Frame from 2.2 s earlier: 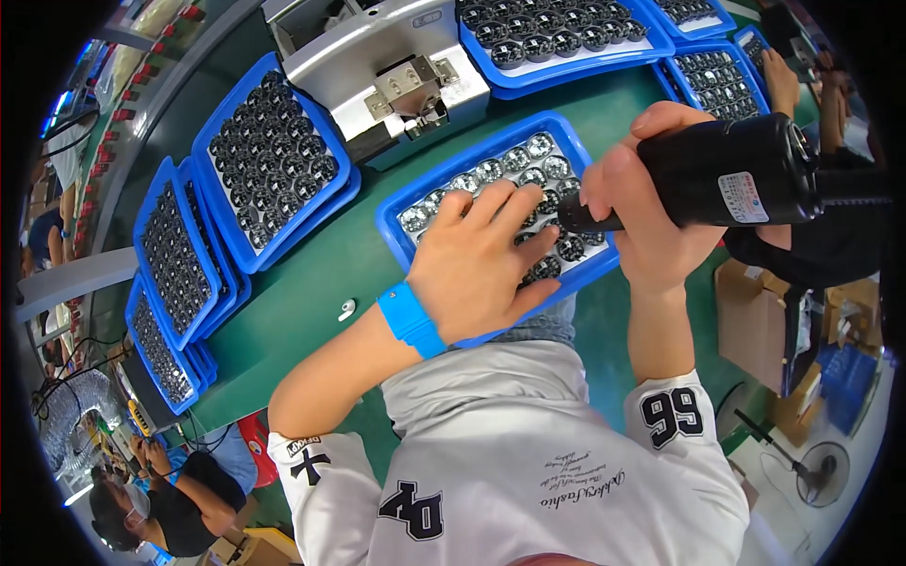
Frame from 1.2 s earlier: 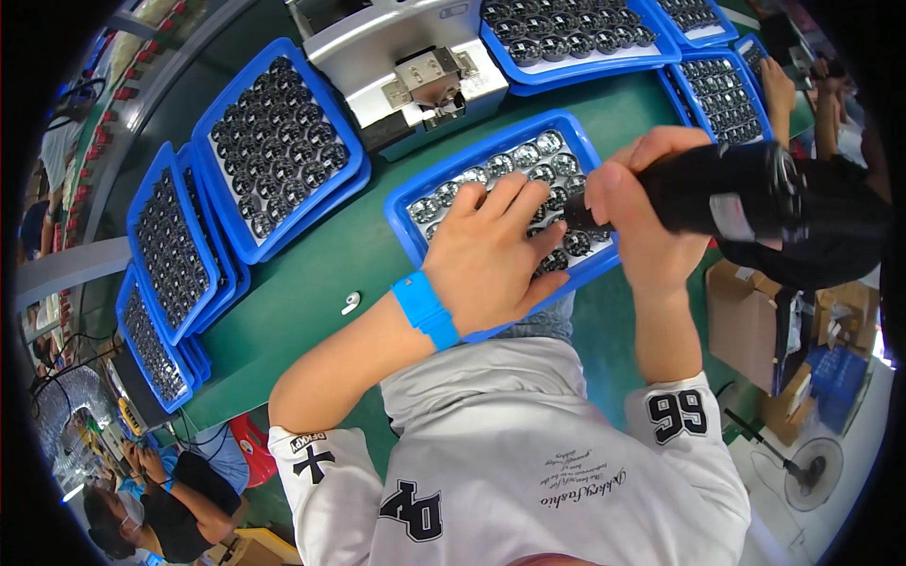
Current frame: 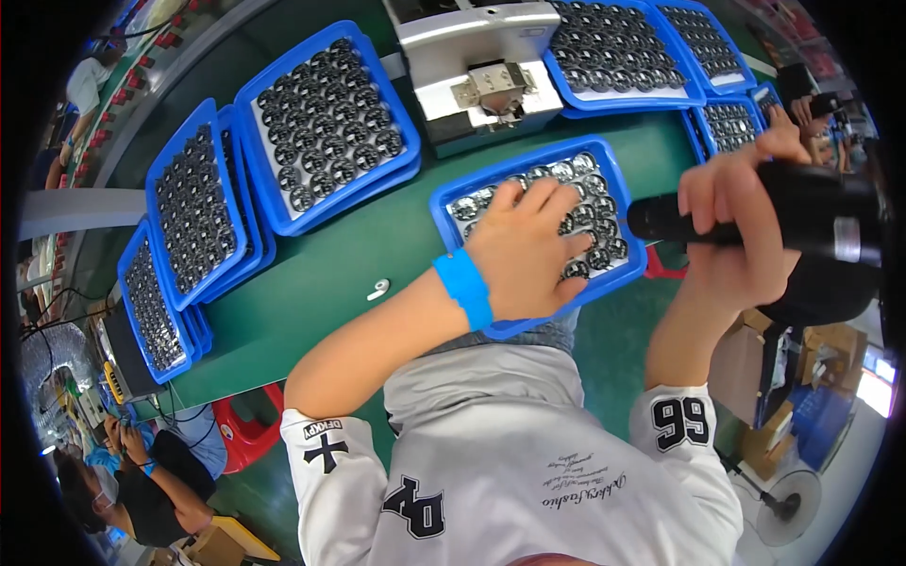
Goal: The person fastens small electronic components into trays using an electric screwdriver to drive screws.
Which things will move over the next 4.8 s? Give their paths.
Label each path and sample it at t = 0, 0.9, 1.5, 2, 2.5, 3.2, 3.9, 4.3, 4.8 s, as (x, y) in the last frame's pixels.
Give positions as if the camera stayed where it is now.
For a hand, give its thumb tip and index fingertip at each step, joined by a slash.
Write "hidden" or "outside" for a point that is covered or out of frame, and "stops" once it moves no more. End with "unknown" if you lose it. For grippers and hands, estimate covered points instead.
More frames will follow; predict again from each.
black electric screwdriver: (764, 212) (708, 233) (702, 249) (753, 175) outside (684, 40) (765, 168) (781, 222) (782, 221)
left hand: (576, 285)/(588, 243) (562, 281)/(580, 243) (563, 282)/(577, 247) (581, 280)/(586, 246) (563, 303)/(583, 259) (505, 199)/(489, 158) (568, 209)/(566, 196) (596, 232)/(594, 222) (431, 18)/(415, 8)
right hand: (744, 182)/(761, 123) (648, 199)/(670, 182) (633, 212)/(663, 202) (743, 157)/(733, 101) outside outside (806, 144)/(808, 78) (827, 205)/(831, 155) (771, 206)/(785, 157)

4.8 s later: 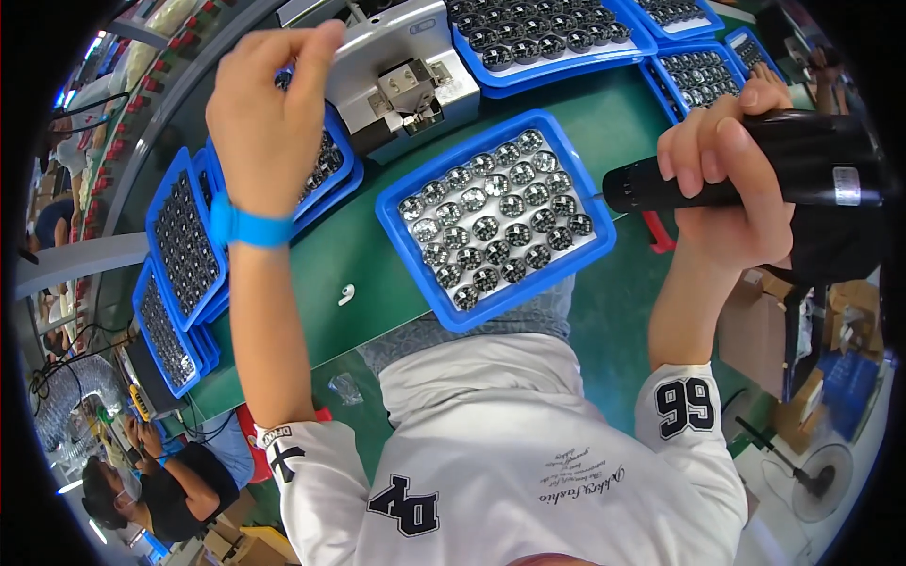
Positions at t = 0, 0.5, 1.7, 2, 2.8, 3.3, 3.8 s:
black electric screwdriver: (750, 164) (740, 172) outside outside outside outside outside
left hand: (332, 40)/(319, 35) (334, 10)/(327, 18) (378, 282)/(372, 279) (403, 272)/(395, 265) (414, 266)/(407, 260) (442, 218)/(429, 195) (437, 196)/(426, 179)
right hand: (732, 147)/(738, 82) (707, 150)/(715, 96) outside outside outside outside outside

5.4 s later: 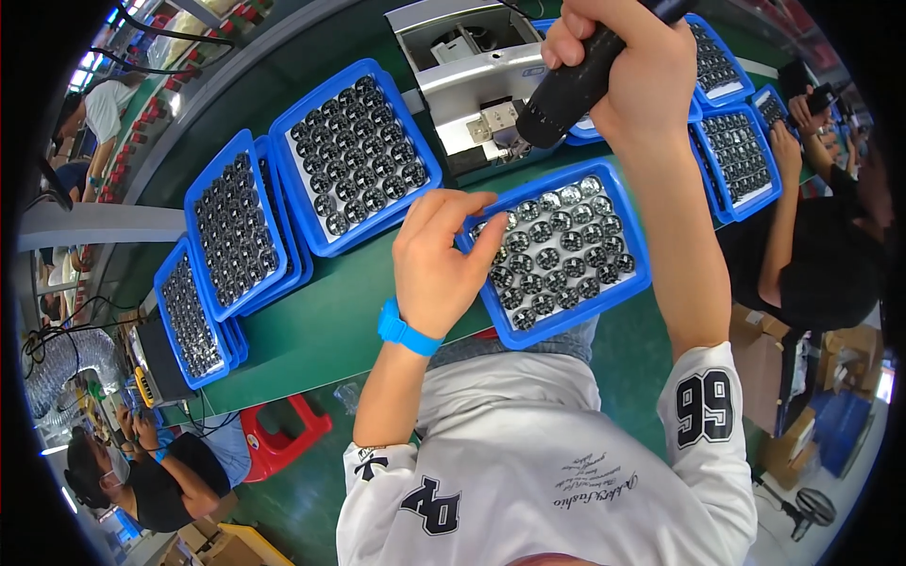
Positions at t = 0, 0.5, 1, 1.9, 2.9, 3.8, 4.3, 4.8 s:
black electric screwdriver: (602, 57) (594, 59) (611, 44) (673, 241) (607, 335) (628, 282) (631, 57) (601, 87)
left hand: (498, 219)/(491, 202) (494, 209)/(484, 193) (459, 92)/(443, 98) (488, 337)/(499, 298) (515, 323)/(514, 322) (509, 331)/(525, 318) stops
right hand: outside outside outside (627, 221)/(643, 157) (574, 316)/(606, 286) (676, 337)/(645, 202) (767, 24)/outside (749, 83)/(556, 42)

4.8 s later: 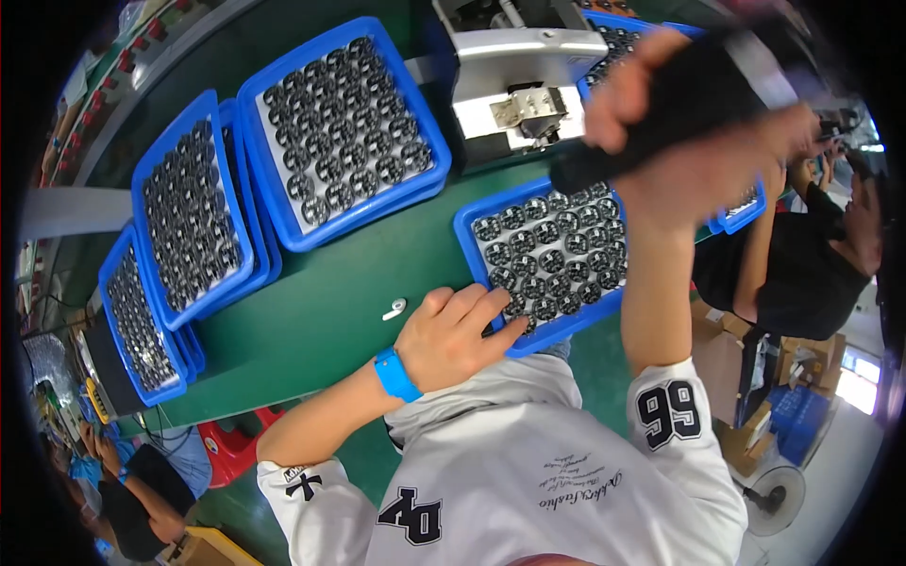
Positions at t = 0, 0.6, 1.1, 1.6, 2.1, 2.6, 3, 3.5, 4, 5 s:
black electric screwdriver: (687, 102) (645, 388) (634, 377) (631, 383) (620, 391) (616, 396) (625, 391) (628, 366) (626, 368) (603, 399)
right hand: (823, 148)/(650, 40) (715, 465)/(651, 356) (701, 468)/(628, 345) (694, 474)/(630, 354) (685, 478)/(620, 368) (668, 482)/(612, 374) (674, 472)/(622, 355) (706, 448)/(624, 324) (698, 452)/(617, 341) (621, 429)/(595, 352)

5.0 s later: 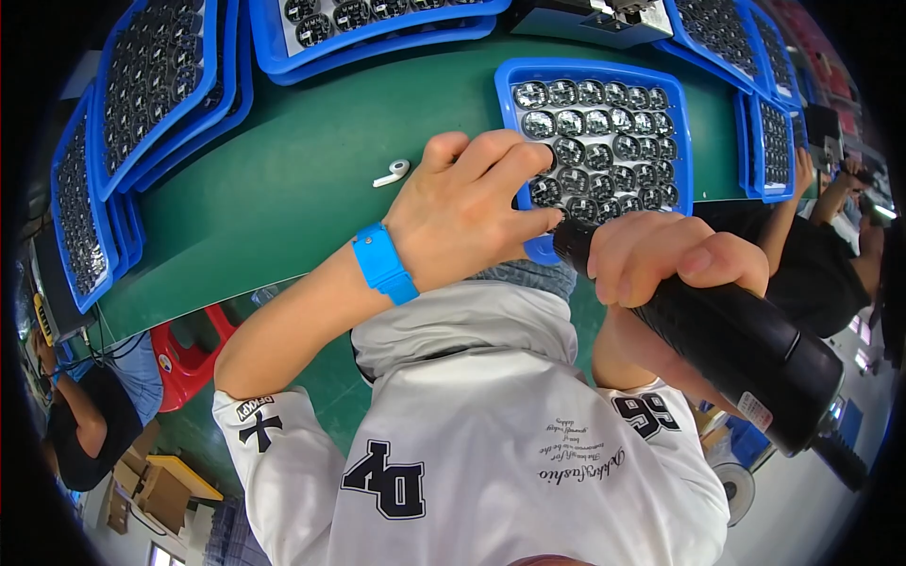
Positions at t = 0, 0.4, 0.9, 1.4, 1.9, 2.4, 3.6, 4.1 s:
black electric screwdriver: (702, 323) (715, 283) (814, 268) (814, 236) (805, 224) (799, 256) hidden (792, 46)
left hand: (512, 247)/(548, 222) (516, 245)/(544, 221) (506, 246)/(544, 219) (499, 243)/(550, 217) outside outside (440, 202)/(474, 65) (510, 285)/(520, 229)
right hand: (718, 369)/(698, 253) (788, 373)/(729, 173) (881, 349)/(879, 220) (870, 322)/(831, 179) (859, 289)/(811, 177) (836, 298)/(804, 218) unknown

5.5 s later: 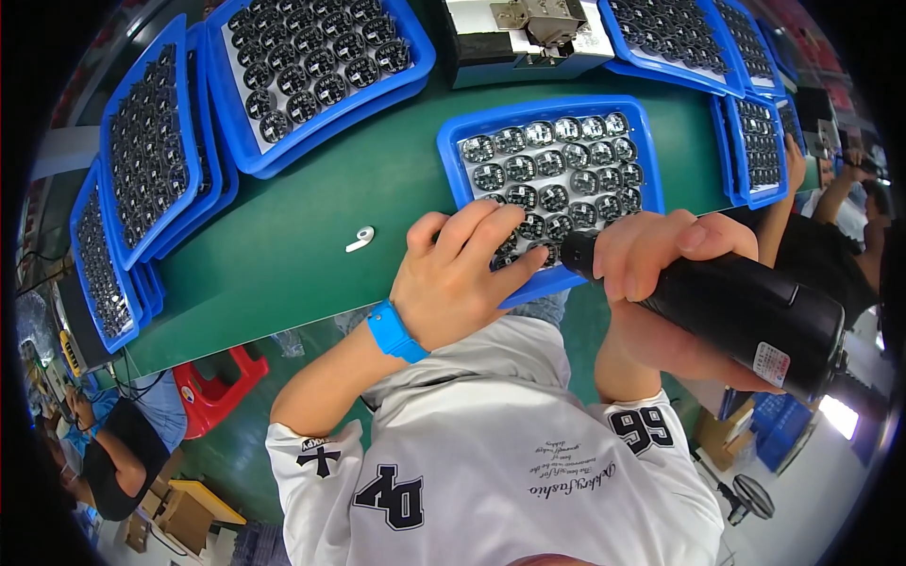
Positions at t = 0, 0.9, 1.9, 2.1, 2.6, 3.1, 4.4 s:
black electric screwdriver: (708, 294) (701, 286) outside outside (751, 262) (785, 96) (703, 317)
left hand: (518, 276)/(537, 255) (524, 277)/(535, 257) (494, 281)/(536, 258) (495, 284)/(538, 259) (503, 293)/(536, 259) (504, 298)/(535, 260) (508, 300)/(540, 258)
right hand: (764, 423)/(698, 234) (768, 392)/(669, 219) unknown

